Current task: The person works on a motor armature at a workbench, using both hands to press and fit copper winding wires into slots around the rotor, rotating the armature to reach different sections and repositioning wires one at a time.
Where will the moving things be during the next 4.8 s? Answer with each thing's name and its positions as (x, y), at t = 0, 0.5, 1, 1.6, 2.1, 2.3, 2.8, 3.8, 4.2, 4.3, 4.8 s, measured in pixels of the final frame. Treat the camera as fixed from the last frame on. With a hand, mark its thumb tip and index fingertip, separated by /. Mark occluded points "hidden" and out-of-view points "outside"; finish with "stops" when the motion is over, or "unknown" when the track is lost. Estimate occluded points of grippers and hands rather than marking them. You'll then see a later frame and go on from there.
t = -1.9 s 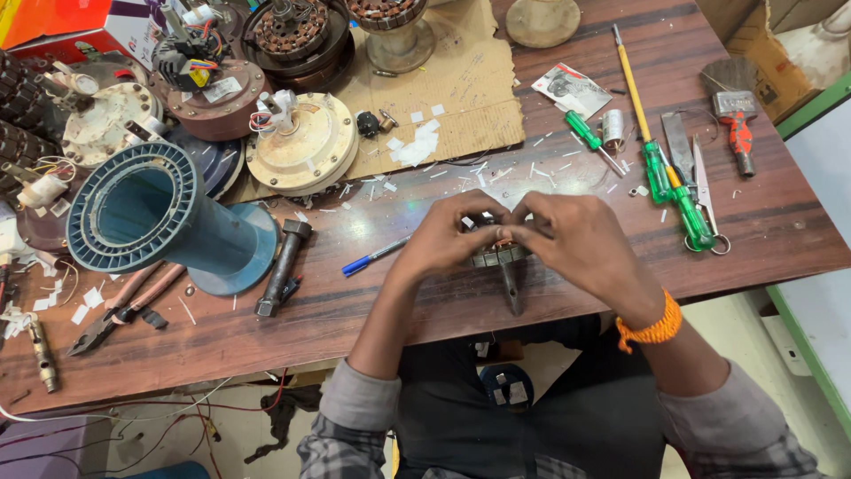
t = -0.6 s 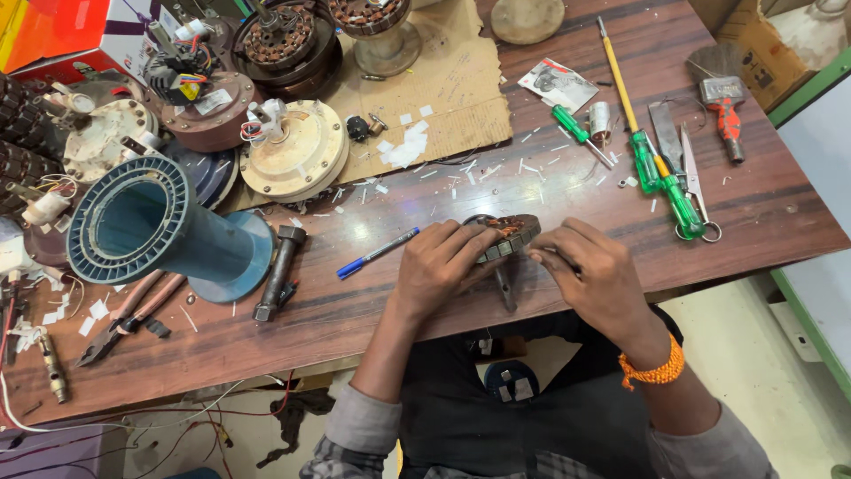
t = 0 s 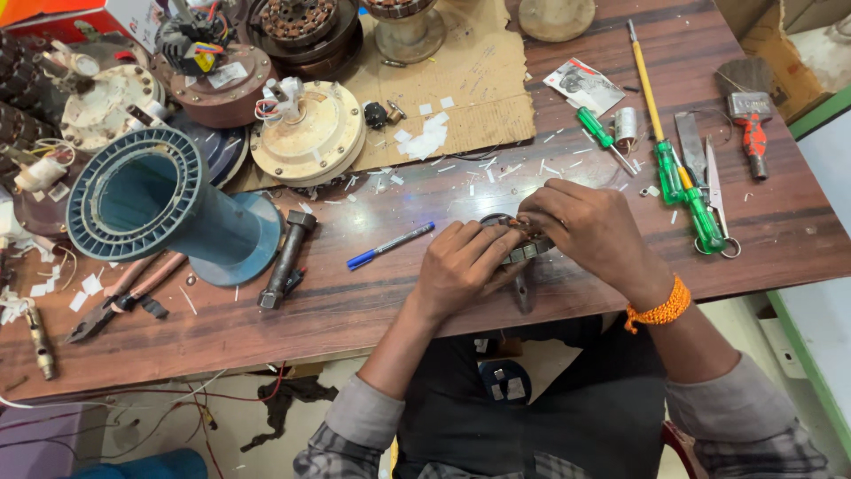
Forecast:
left hand: (521, 261)/(517, 230) (514, 227)/(508, 195) (519, 234)/(522, 205) (508, 237)/(523, 223) (508, 249)/(514, 222) (517, 269)/(522, 230) (505, 260)/(511, 232) (508, 231)/(514, 217) (507, 240)/(519, 226) (509, 241)/(520, 227) (507, 294)/(519, 249)
right hand: (525, 218)/(529, 208) (518, 205)/(532, 197) (512, 201)/(525, 192) (524, 266)/(529, 253) (535, 292)/(529, 281) (555, 284)/(546, 271) (537, 249)/(543, 236) (515, 236)/(526, 221) (518, 277)/(528, 270) (524, 286)/(527, 277) (541, 287)/(539, 281)

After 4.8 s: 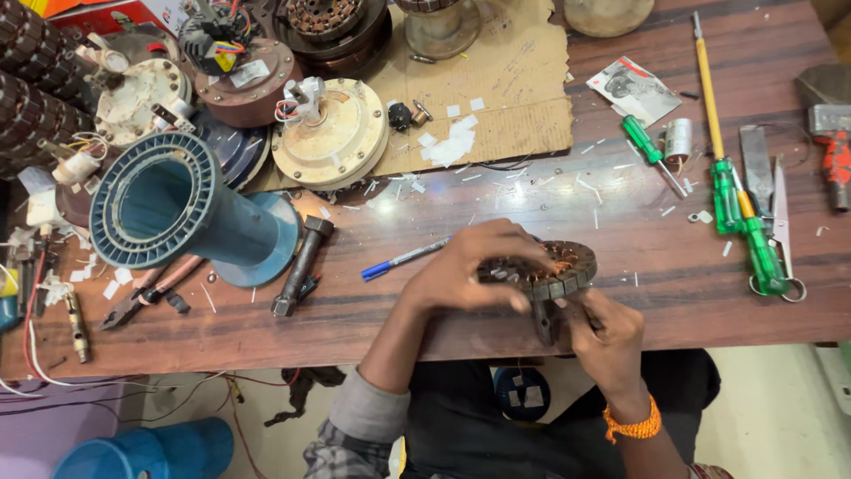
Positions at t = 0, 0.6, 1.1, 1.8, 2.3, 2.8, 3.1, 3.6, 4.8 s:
motor armature with copper windings: (543, 269) (541, 297) (528, 294) (536, 282) (545, 280) (549, 273) (551, 266) (564, 262) (566, 260)
left hand: (528, 312)/(546, 264) (502, 332)/(543, 299) (503, 332)/(530, 302) (542, 333)/(537, 286) (547, 311)/(548, 279) (542, 306)/(552, 272) (555, 308)/(552, 263) (562, 285)/(576, 252) (567, 281)/(561, 255)
right hand: (569, 301)/(567, 295) (564, 340)/(566, 334) (548, 333)/(558, 333) (562, 314)/(570, 315) (570, 302)/(576, 304) (576, 293)/(585, 295) (581, 281)/(588, 286) (595, 270)/(605, 278) (607, 265)/(611, 257)

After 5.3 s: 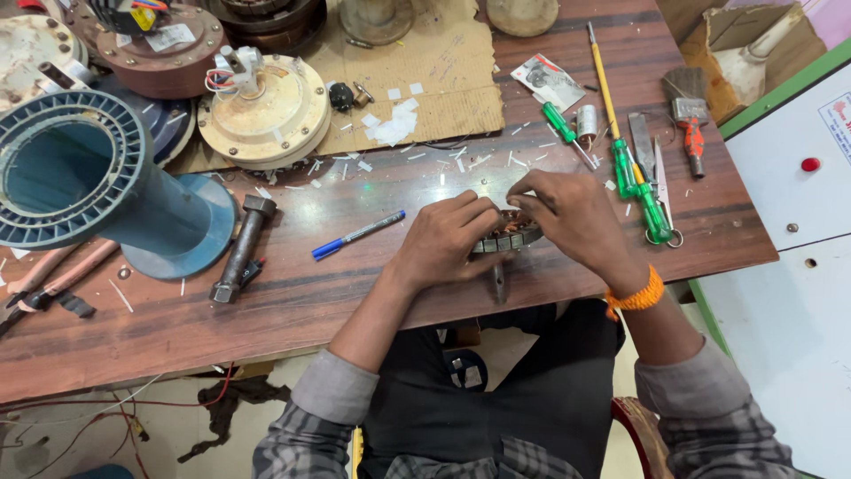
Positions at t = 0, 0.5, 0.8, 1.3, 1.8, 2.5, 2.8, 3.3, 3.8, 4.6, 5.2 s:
left hand: (505, 260)/(495, 224) (502, 217)/(498, 193) (492, 227)/(503, 216) (487, 233)/(494, 214) (490, 255)/(490, 215) (494, 252)/(487, 218) (494, 252)/(488, 217) (494, 253)/(487, 218) (498, 213)/(478, 177) (485, 228)/(495, 217) (481, 228)/(492, 217)
right hand: (514, 203)/(517, 195) (501, 200)/(521, 190) (503, 241)/(512, 226) (500, 275)/(501, 270) (543, 262)/(545, 251) (527, 225)/(531, 216) (521, 226)/(527, 215) (511, 190)/(518, 182) (492, 183)/(503, 175) (512, 265)/(513, 256) (502, 274)/(501, 263)

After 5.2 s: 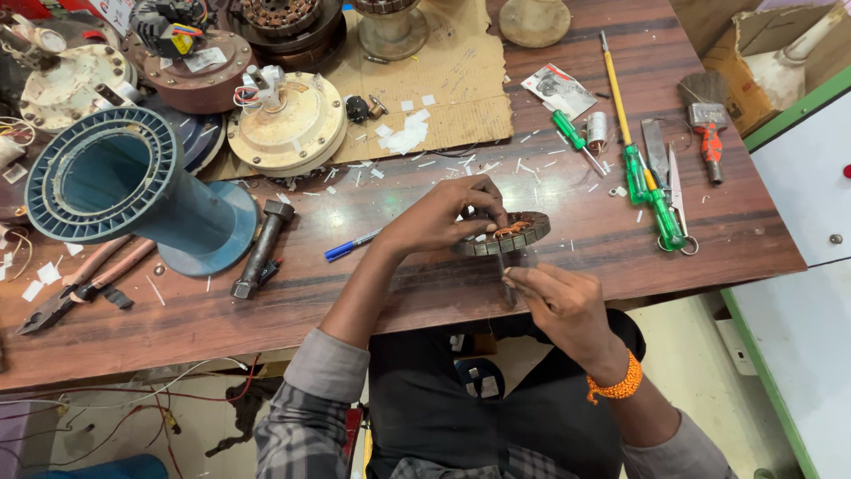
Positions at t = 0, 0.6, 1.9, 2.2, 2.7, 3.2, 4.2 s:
left hand: (493, 235)/(505, 224) (485, 231)/(495, 221) (502, 256)/(509, 224) (507, 262)/(510, 228) (512, 219)/(509, 199) (493, 237)/(506, 223) (492, 265)/(498, 225)
right hand: (514, 281)/(513, 269) (508, 294)/(504, 281) (534, 232)/(535, 223) (522, 203)/(525, 195) (507, 204)/(520, 196) (504, 267)/(513, 254) (538, 241)/(535, 232)

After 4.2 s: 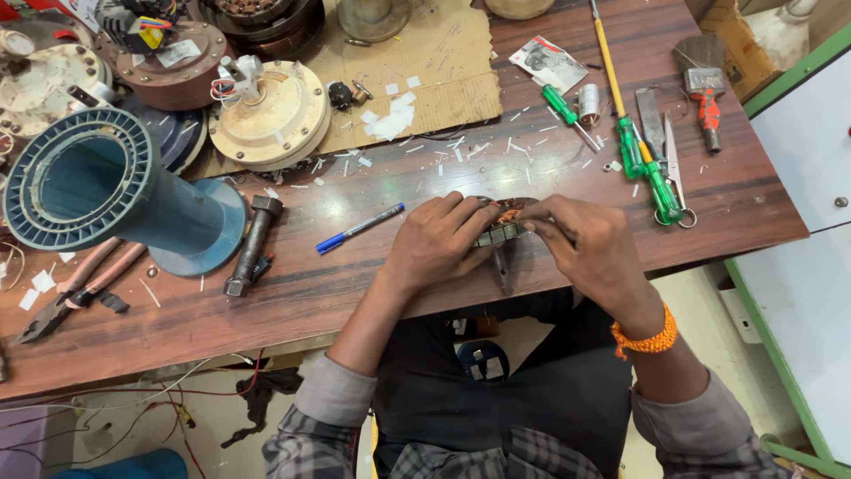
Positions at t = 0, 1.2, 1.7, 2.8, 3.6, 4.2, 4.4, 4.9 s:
left hand: (489, 248)/(493, 207) (504, 228)/(477, 205) (498, 203)/(501, 191) (472, 246)/(487, 211) (495, 259)/(485, 221) (510, 209)/(506, 192) (492, 220)/(501, 208) (489, 220)/(501, 208)
right hand: (533, 221)/(530, 212) (502, 174)/(510, 161) (504, 203)/(516, 191) (542, 249)/(546, 240) (513, 212)/(517, 202) (512, 200)/(526, 190) (509, 237)/(515, 224) (497, 255)/(501, 249)

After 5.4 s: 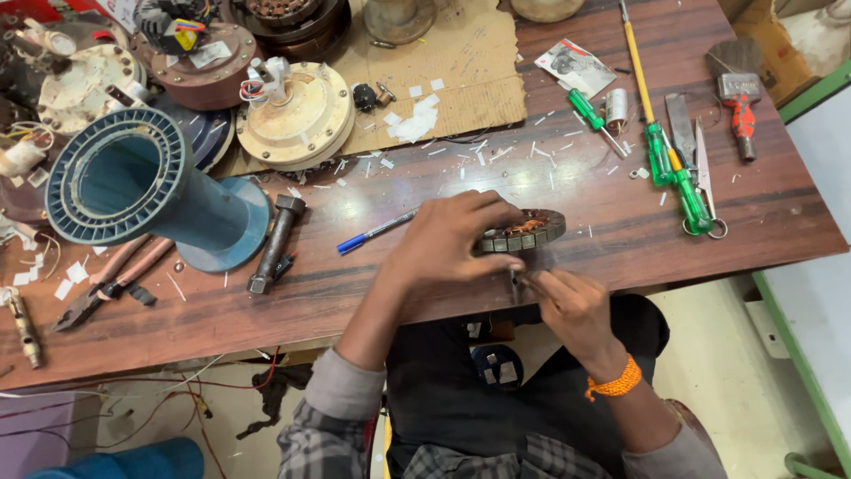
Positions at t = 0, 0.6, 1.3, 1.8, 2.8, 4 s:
left hand: (512, 259)/(512, 223) (508, 257)/(508, 219) (506, 256)/(507, 224) (525, 211)/(504, 168) (513, 230)/(524, 210) (505, 262)/(506, 233)
right hand: (535, 280)/(532, 273) (548, 239)/(548, 233) (545, 213)/(547, 203) (525, 185)/(531, 176) (530, 274)/(531, 268) (547, 239)/(549, 229)

